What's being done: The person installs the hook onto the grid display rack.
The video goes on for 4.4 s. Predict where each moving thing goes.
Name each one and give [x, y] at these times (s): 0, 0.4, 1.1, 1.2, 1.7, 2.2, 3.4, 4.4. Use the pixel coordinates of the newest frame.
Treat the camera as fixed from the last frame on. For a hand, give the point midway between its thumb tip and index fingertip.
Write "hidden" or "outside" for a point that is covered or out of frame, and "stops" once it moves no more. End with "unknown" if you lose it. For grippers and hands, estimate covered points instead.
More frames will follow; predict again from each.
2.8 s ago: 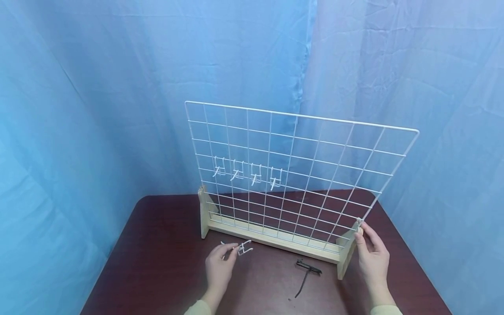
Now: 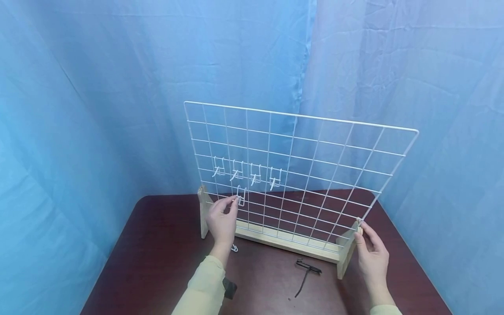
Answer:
left hand: [240, 196] [241, 199] [241, 209] [241, 210] [238, 220] [233, 228] [224, 247] [228, 251]

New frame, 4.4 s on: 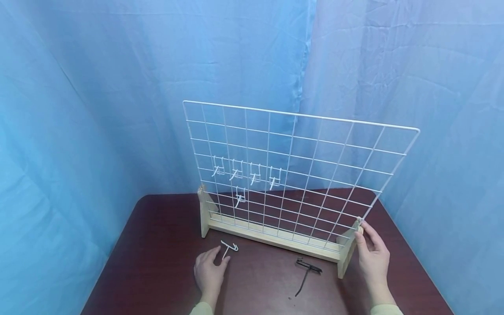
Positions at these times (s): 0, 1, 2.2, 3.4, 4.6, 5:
white wire hook: [228, 248] [229, 247] [229, 249] [236, 247] [250, 228] [252, 218]
left hand: [228, 251] [229, 252] [228, 251] [235, 246] [249, 228] [251, 219]

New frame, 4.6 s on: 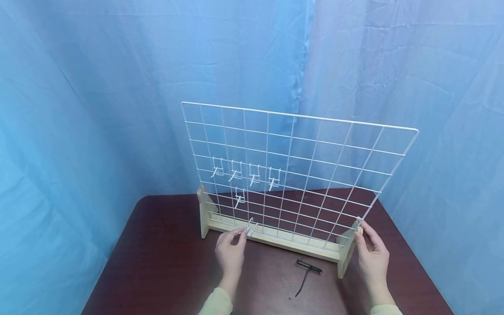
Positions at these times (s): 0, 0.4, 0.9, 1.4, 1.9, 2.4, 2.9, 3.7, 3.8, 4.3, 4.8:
white wire hook: [250, 228] [252, 219] [255, 208] [257, 203] stops
left hand: [248, 229] [251, 220] [253, 209] [254, 205] [252, 201] [255, 202] [254, 205] [254, 213] [255, 215] [266, 230] [274, 243]

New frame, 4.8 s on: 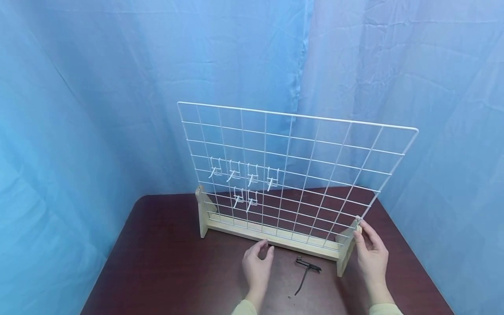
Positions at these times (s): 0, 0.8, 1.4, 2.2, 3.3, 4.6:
black wire hook: [307, 269] [307, 269] [307, 269] [307, 268] [305, 270] [295, 254]
left hand: [274, 243] [289, 258] [302, 267] [308, 274] [300, 266] [289, 252]

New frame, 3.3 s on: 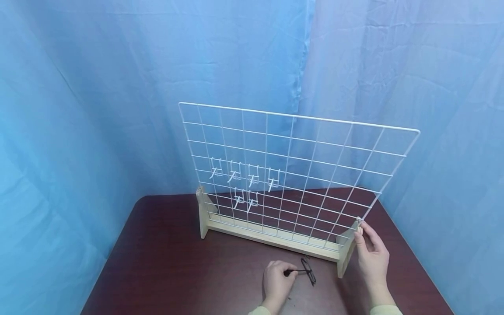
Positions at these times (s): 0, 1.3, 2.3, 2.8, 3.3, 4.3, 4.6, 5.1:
black wire hook: [306, 271] [295, 255] [280, 226] [275, 216] [273, 209] stops
left hand: [300, 267] [289, 253] [272, 227] [267, 218] [265, 212] [269, 210] stops

